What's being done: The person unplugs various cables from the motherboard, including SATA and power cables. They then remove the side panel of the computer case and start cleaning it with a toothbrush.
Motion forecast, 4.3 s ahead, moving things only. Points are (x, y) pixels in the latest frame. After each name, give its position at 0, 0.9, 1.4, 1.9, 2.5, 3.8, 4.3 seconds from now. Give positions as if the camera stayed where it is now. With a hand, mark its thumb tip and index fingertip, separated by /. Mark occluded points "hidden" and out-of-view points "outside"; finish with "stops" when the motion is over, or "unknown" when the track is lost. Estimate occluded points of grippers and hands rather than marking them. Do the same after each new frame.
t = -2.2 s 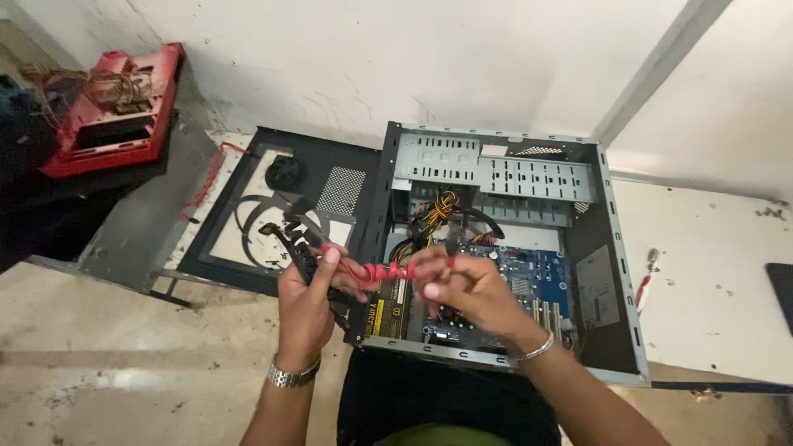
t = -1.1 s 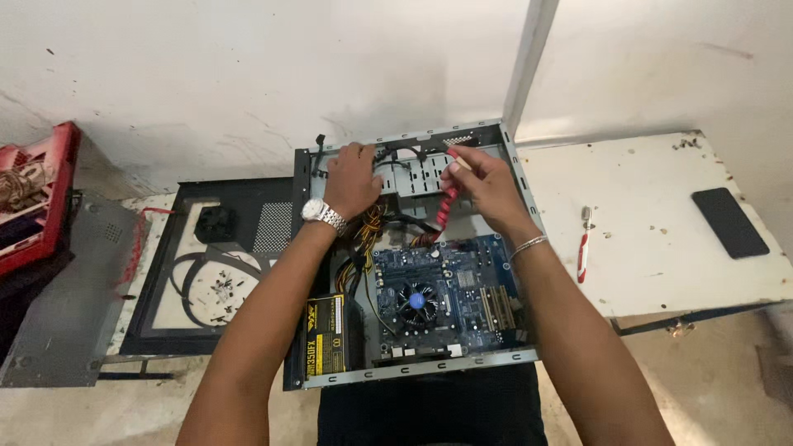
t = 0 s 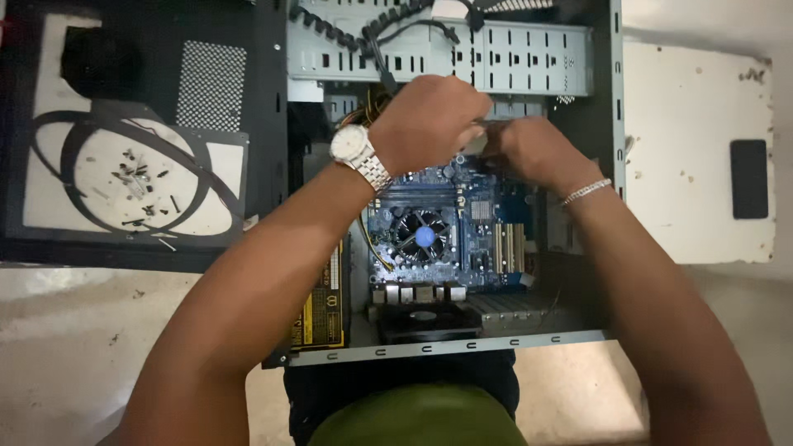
red coiled SATA cable: hidden hidden (548, 148) (539, 164) (525, 189) (502, 212) (496, 219)
left hand: (485, 129)/(467, 130) (471, 138)/(454, 137) (463, 139)/(442, 138) (459, 140)/(439, 139) (481, 156)/(466, 142) (458, 150)/(431, 150) (459, 149)/(439, 146)
right hand: (492, 154)/(500, 158) (479, 154)/(498, 154) (476, 151)/(492, 161) (490, 154)/(487, 154) (491, 128)/(498, 129) (497, 161)/(503, 161) (485, 160)/(494, 169)

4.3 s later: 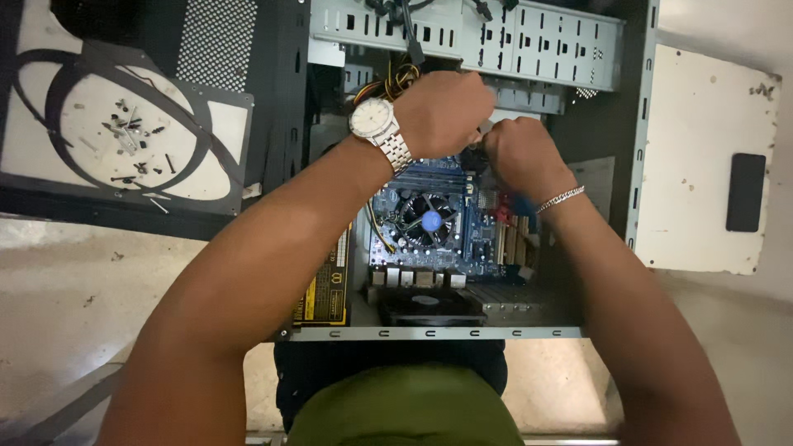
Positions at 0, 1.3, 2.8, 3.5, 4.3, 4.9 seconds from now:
red coiled SATA cable: (503, 211) (496, 183) (468, 115) (472, 110) (493, 127) (493, 127)
black coiled SATA cable: (378, 6) (378, 6) (378, 6) (378, 6) (495, 30) hidden
black SATA cable: (409, 19) (409, 19) (409, 19) (409, 19) (552, 66) (583, 86)
left hand: (477, 134)/(458, 129) (479, 158)/(475, 148) (432, 91)/(433, 105) (449, 108)/(438, 107) (552, 90)/(549, 81) (577, 153)/(575, 129)
right hand: (499, 149)/(507, 159) (498, 231)/(495, 229) (489, 129)/(476, 125) (495, 119)/(490, 132) (612, 79)/(600, 58) (670, 74)/(650, 64)

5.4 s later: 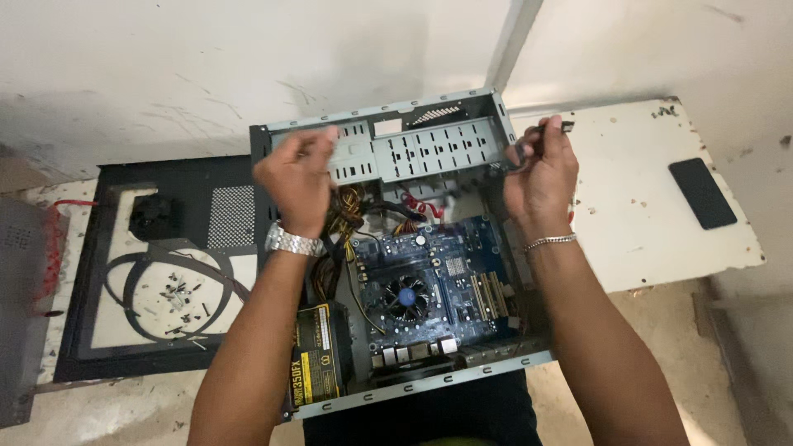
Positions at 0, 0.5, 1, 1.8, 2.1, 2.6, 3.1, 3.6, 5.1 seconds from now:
black coiled SATA cable: hidden (277, 139) (333, 146) stops
black SATA cable: (520, 155) (446, 163) (446, 165) (402, 145) (385, 150) (241, 102) (237, 380) (238, 374) hidden
yellow-handled screwdriver: hidden hidden hidden hidden hidden hidden hidden (562, 224) (387, 167)
left hand: (336, 126)/(333, 138) (226, 136)/(245, 148) (300, 144)/(298, 136) (387, 162)/(406, 155) (386, 160)/(408, 159) (219, 160)/(222, 132) (217, 394)/(237, 367) (267, 363)/(263, 353) (391, 191)/(410, 200)
right hand: (558, 116)/(540, 121) (506, 132)/(498, 139) (480, 151)/(472, 156) (574, 227)/(580, 220) (551, 172)/(557, 157) (402, 276)/(397, 263) (603, 262)/(579, 253) (602, 255)/(562, 253) (440, 159)/(421, 157)

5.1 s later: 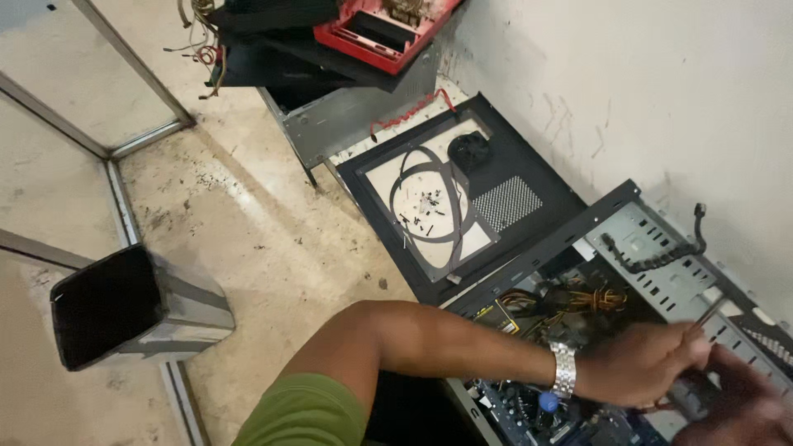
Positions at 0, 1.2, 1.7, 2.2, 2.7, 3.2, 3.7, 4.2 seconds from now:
black SATA cable: hidden (703, 332) (708, 336) (717, 338) (666, 271) (743, 351) (788, 392) (723, 366)
yellow-handled screwdriver: (700, 322) (711, 349) (699, 363) (691, 335) (758, 375) (700, 359) (734, 357) (720, 371)
left hand: (702, 344)/(691, 366) (711, 346)/(708, 347) (721, 356)/(712, 357) (716, 330)/(693, 341) (668, 254)/(685, 247) (718, 342)/(722, 346) (755, 338)/(761, 367) (723, 374)/(727, 364)
right hand: (752, 378)/(723, 350) (711, 361)/(714, 352) (709, 373)/(718, 371) (643, 358)/(678, 348) (727, 404)/(764, 377) (743, 389)/(739, 356) outside/(788, 389) (699, 381)/(705, 358)

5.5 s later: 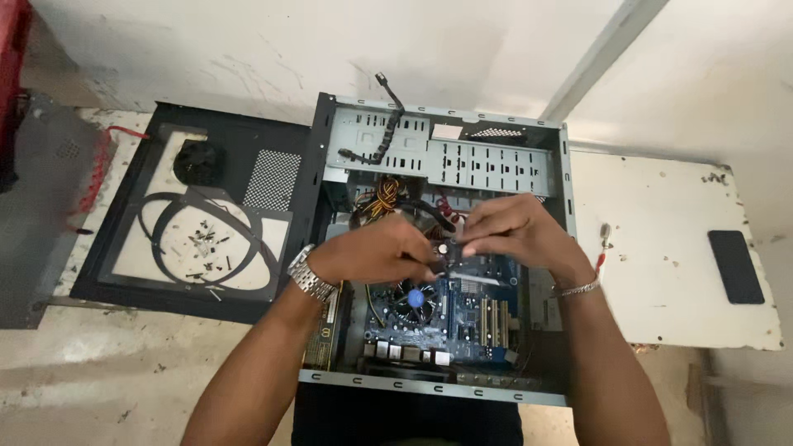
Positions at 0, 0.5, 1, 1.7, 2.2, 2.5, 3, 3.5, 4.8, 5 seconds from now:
black SATA cable: (451, 248) (430, 209) (421, 201) (425, 207) (435, 223) (453, 218) (477, 212) (424, 208) (461, 225) (426, 209)
yellow-handled screwdriver: (403, 263) (407, 198) (396, 189) (413, 192) (384, 224) (400, 220) (373, 234) (352, 210) (374, 232) (349, 218)
left hand: (436, 275)/(428, 284) (415, 204)/(415, 183) (401, 187)/(413, 168) (408, 193)/(425, 181) (418, 222)/(429, 211) (440, 216)/(444, 211) (418, 237)/(423, 235) (392, 199)/(403, 181) (449, 227)/(446, 217) (412, 196)/(414, 185)
right hand: (457, 248)/(448, 242) (447, 238)/(441, 230) (423, 225)/(425, 221) (436, 223)/(437, 227) (455, 238)/(458, 229) (464, 202)/(458, 206) (468, 206)/(478, 204) (420, 265)/(438, 256) (476, 207)/(469, 213) (439, 242)/(439, 243)

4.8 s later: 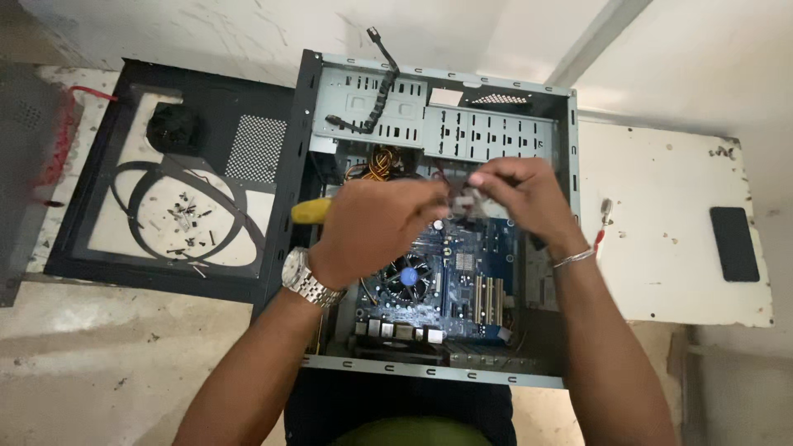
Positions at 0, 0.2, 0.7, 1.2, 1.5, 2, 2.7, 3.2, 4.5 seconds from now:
black SATA cable: (461, 201) (423, 183) (450, 208) (432, 204) (464, 202) (416, 180) (412, 180) (455, 194) (413, 137)
yellow-handled screwdriver: (365, 208) (338, 192) (358, 213) (333, 204) (361, 214) (329, 198) (321, 213) (343, 214) (381, 190)
left hand: (448, 203)/(444, 192) (408, 169)/(410, 155) (436, 233)/(430, 224) (409, 192)/(412, 180) (446, 237)/(445, 222) (404, 162)/(410, 147) (392, 167)/(392, 157) (435, 219)/(430, 212) (355, 144)/(368, 129)
right hand: (477, 181)/(470, 187) (437, 218)/(436, 220) (460, 198)/(471, 201) (437, 231)/(428, 231) (464, 179)/(466, 175) (426, 203)/(424, 205) (425, 211)/(424, 198) (449, 182)/(458, 181) (388, 234)/(378, 220)

